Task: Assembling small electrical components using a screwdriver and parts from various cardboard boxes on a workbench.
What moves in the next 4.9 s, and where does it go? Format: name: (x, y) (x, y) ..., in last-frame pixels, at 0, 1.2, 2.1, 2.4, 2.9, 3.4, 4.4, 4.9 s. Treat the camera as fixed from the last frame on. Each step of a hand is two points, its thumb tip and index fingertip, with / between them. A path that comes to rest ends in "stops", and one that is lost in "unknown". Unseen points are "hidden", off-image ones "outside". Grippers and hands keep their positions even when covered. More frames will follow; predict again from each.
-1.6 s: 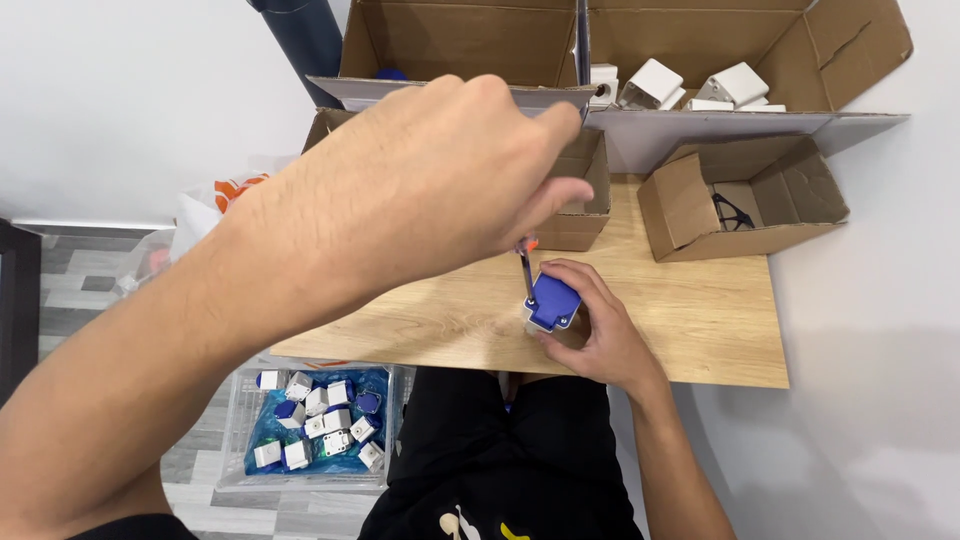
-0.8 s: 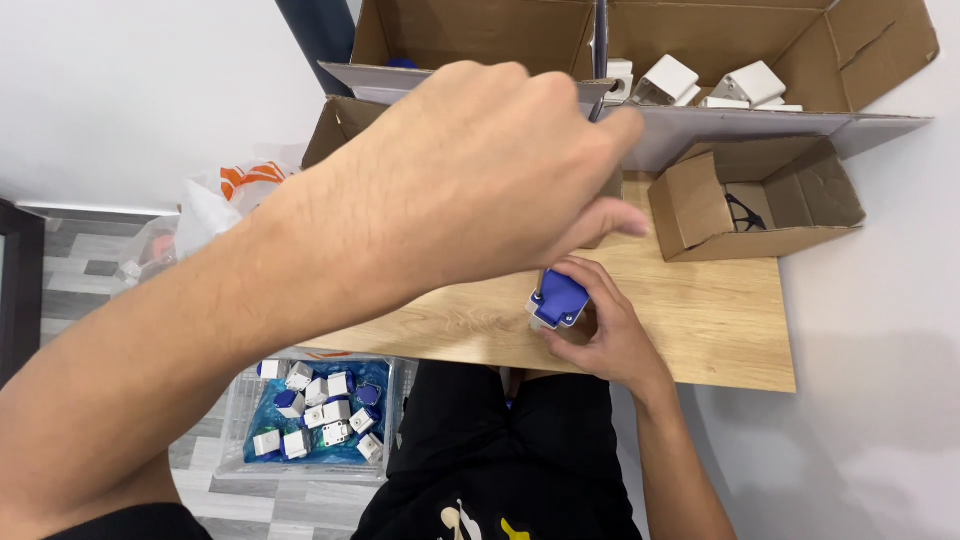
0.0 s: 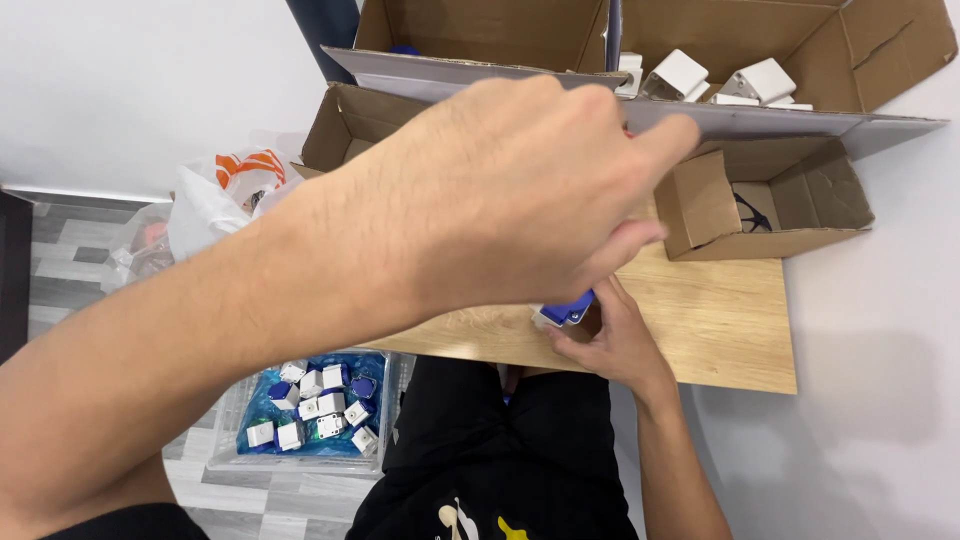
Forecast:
orange-handled screwdriver: hidden (622, 199) (659, 196) (673, 201) (608, 193) (625, 186) (607, 193) (667, 181)
left hand: (641, 212)/(620, 162) (670, 230)/(661, 145) (800, 181)/(694, 227) (785, 210)/(727, 246) (729, 166)/(678, 192) (702, 187)/(668, 153) (658, 191)/(653, 149) (779, 188)/(707, 222)
right hand: (546, 324)/(558, 281) (544, 325)/(559, 253) (553, 328)/(573, 327) (545, 329)/(558, 296) (555, 330)/(577, 328) (543, 324)/(562, 316) (545, 328)/(563, 315) (541, 318)/(563, 296)

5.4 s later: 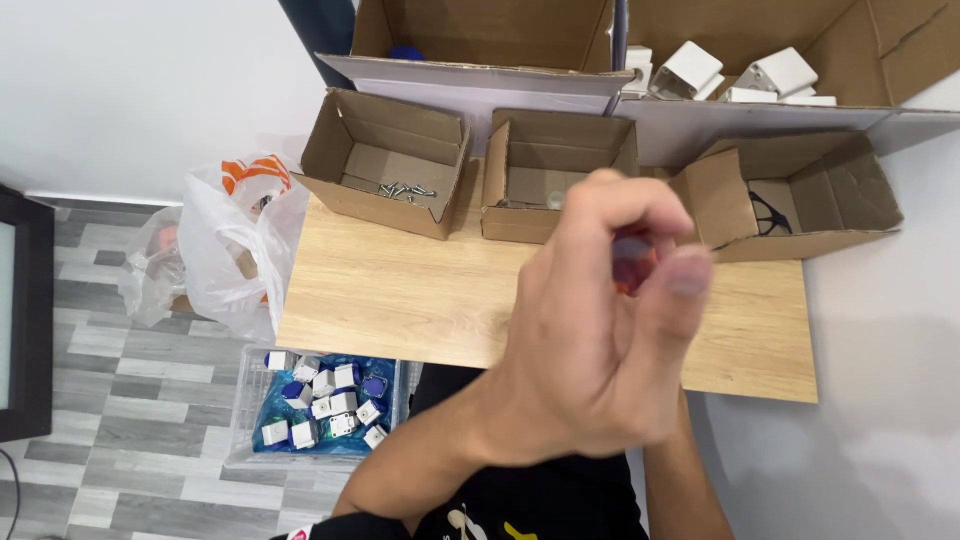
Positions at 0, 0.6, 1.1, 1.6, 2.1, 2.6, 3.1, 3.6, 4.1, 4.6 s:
orange-handled screwdriver: (630, 262) (637, 254) (657, 201) (614, 226) (672, 207) (632, 232) (685, 209) (642, 176) (643, 198) (648, 226)
left hand: (693, 267)/(681, 232) (670, 267)/(686, 182) (768, 179)/(682, 231) (644, 242)/(633, 139) (776, 247)/(694, 266) (686, 251)/(665, 154) (775, 246)/(713, 265) (650, 187)/(683, 186) (675, 121)/(694, 165) (769, 223)/(685, 262)
right hand: (551, 327)/(576, 317) (557, 328)/(570, 308) (553, 327)/(574, 272) (560, 332)/(574, 293) (553, 327)/(569, 269) (553, 330)/(564, 293) (555, 329)/(574, 270) (631, 258)/(612, 253) (555, 329)/(574, 269) (557, 328)/(587, 331)

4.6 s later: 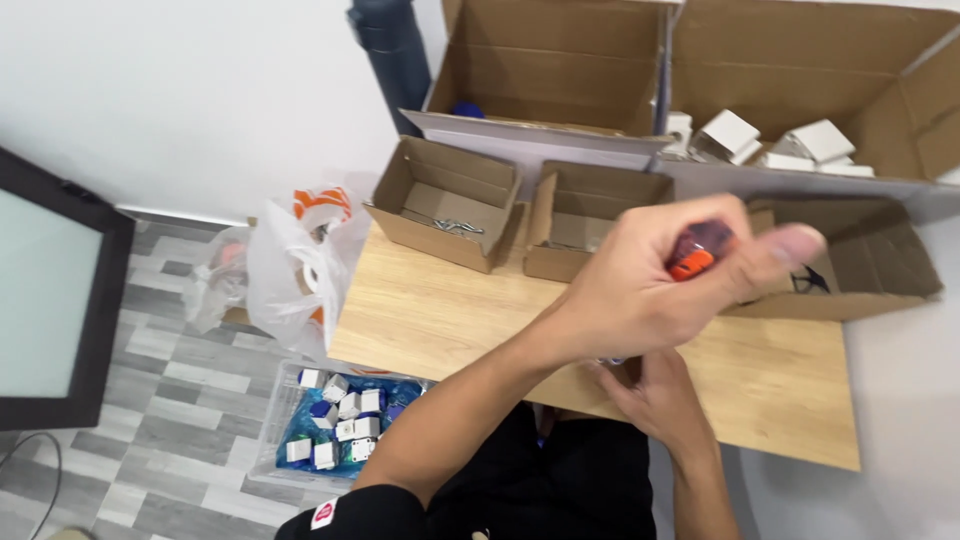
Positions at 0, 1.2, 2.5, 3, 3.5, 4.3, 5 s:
orange-handled screwdriver: (691, 255) (642, 273) (455, 138) (387, 146) (412, 301) (469, 361) (466, 359)
blue and white electrical socket: (612, 360) hidden (612, 373) (603, 330) stops
small silver screw: hidden hidden hidden (497, 145) (557, 330) (592, 424) (584, 423)
left hand: (792, 254)/(722, 289) (652, 320)/(705, 272) (467, 169)/(440, 103) (398, 165)/(296, 111) (399, 295)/(291, 259) (460, 359)/(382, 311) (454, 355)/(377, 308)

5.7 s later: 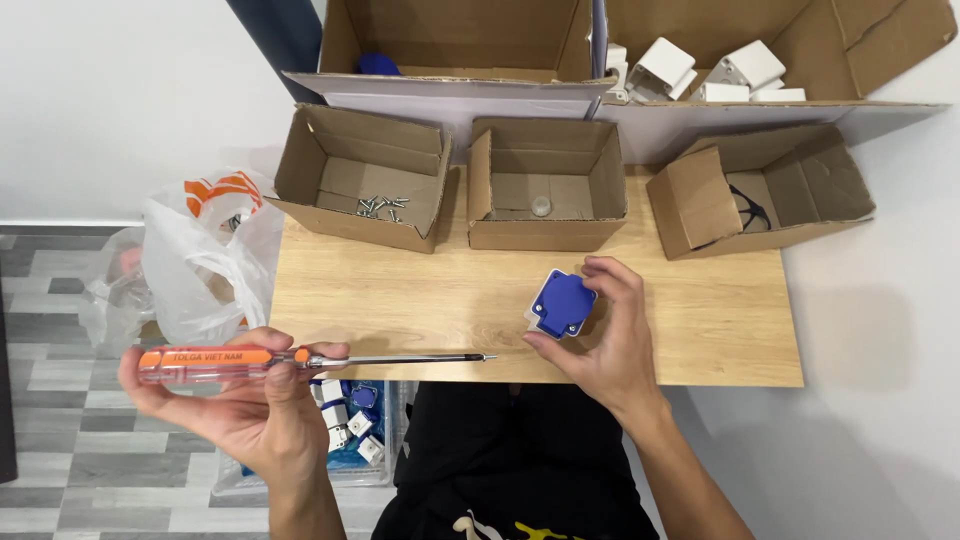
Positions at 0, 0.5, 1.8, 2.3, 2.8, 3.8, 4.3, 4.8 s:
orange-handled screwdriver: (307, 360) (330, 342) (585, 271) (567, 331) hidden hidden hidden hidden
blue and white electrical socket: (561, 305) (567, 325) (571, 333) (570, 332) (575, 336) (574, 341) stops
small silver screw: (490, 357) (515, 354) hidden (564, 347) hidden hidden hidden hidden
left hand: (278, 354)/(140, 358) (322, 335)/(146, 330) (650, 305)/(590, 215) (518, 303)/(571, 279) (615, 311)/(609, 256) (553, 283)/(599, 298) (595, 322)/(683, 256) (536, 311)/(607, 304)
right hand: (531, 339)/(587, 279) (576, 354)/(563, 302) (586, 360)/(569, 309) (586, 360)/(563, 311) (579, 360)/(571, 314) (576, 358)/(575, 326) stops

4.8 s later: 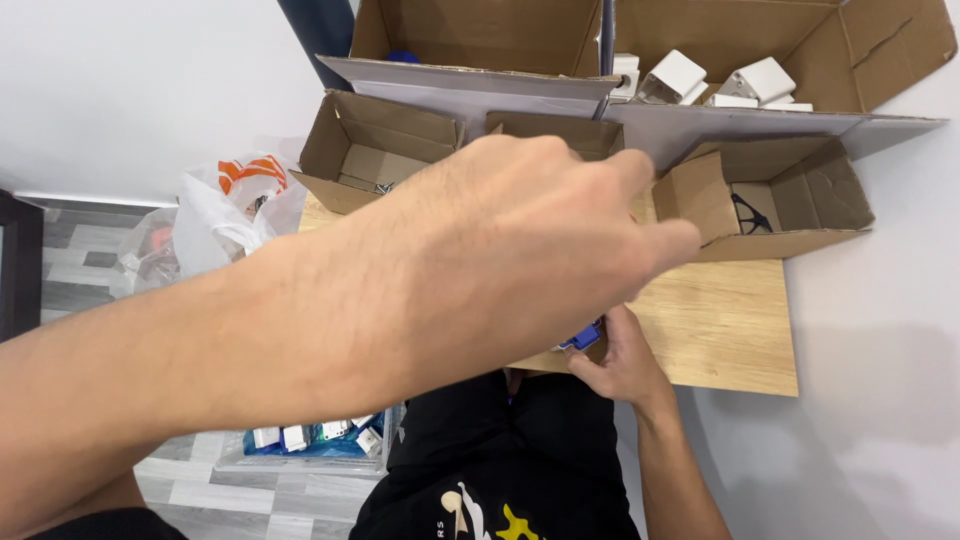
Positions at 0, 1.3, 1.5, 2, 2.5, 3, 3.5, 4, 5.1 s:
left hand: (536, 270)/(601, 265) (541, 288)/(585, 333) (561, 321)/(631, 284) (547, 213)/(595, 238) (580, 324)/(634, 271) (528, 293)/(625, 255) (593, 246)/(609, 214) (536, 294)/(540, 334) (596, 273)/(663, 248)
right hand: (576, 347)/(576, 323) (575, 351)/(595, 339) (572, 346)/(578, 321) (576, 349)/(569, 303) (572, 349)/(578, 330) (571, 344)/(574, 337) (573, 348)/(568, 305) (570, 345)/(572, 325) (570, 345)/(574, 305)

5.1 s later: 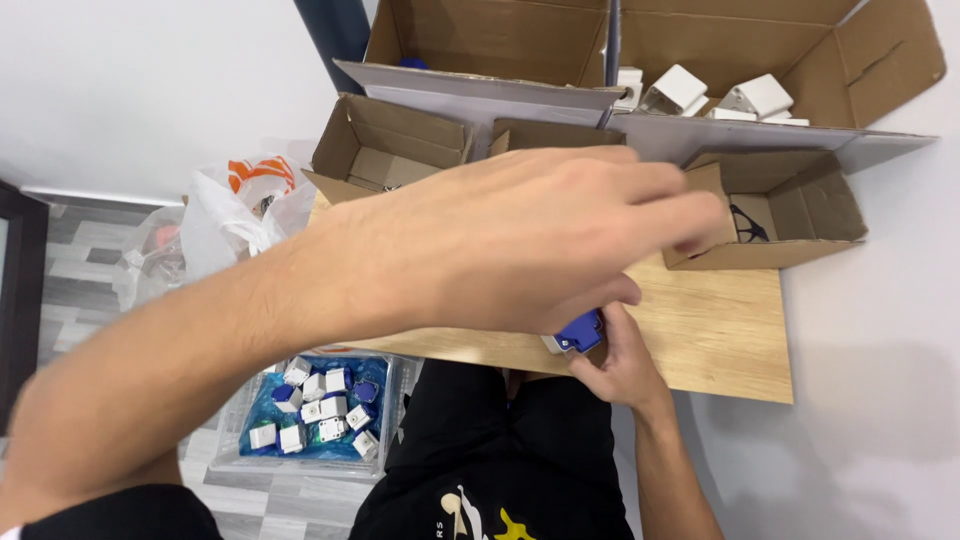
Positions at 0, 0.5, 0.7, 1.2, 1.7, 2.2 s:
orange-handled screwdriver: hidden (601, 240) (589, 248) (574, 279) (580, 297) (696, 294)
small silver screw: hidden hidden hidden (530, 344) (535, 386) hidden
left hand: (605, 274)/(669, 251) (622, 286)/(618, 247) (603, 299)/(624, 238) (566, 357)/(591, 293) (588, 350)/(569, 278) (587, 357)/(568, 285)
right hand: (573, 350)/(577, 311) (668, 283)/(656, 190) (619, 253)/(619, 203) (591, 254)/(601, 215) (590, 243)/(599, 214) (780, 245)/(867, 186)

